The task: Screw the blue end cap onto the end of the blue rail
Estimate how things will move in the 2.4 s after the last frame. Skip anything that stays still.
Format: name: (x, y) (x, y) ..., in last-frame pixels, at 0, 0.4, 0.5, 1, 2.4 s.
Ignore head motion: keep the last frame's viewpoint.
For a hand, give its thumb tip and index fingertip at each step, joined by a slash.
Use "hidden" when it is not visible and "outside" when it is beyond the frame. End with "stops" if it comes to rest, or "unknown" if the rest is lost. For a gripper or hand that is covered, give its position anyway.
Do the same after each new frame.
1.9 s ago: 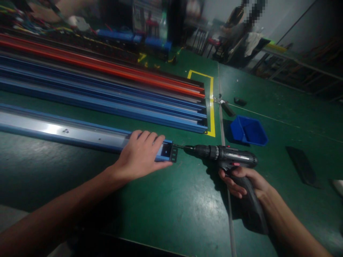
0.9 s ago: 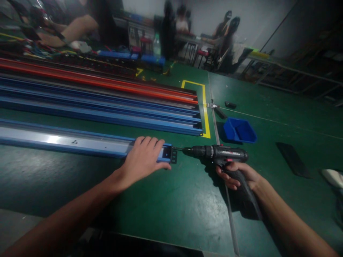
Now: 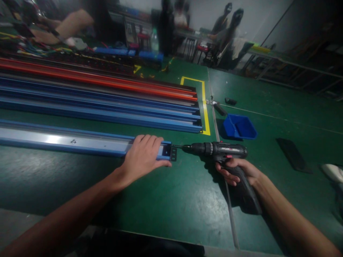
black cordless drill: (222, 151) (223, 152) (223, 151) (223, 152) (228, 157)
left hand: (171, 165)/(161, 140) (171, 164)/(162, 140) (171, 164)/(162, 141) (170, 164)/(162, 139) outside
right hand: (227, 165)/(219, 168) (227, 165)/(220, 168) (227, 165)/(220, 169) (227, 166)/(218, 167) (237, 173)/(224, 175)

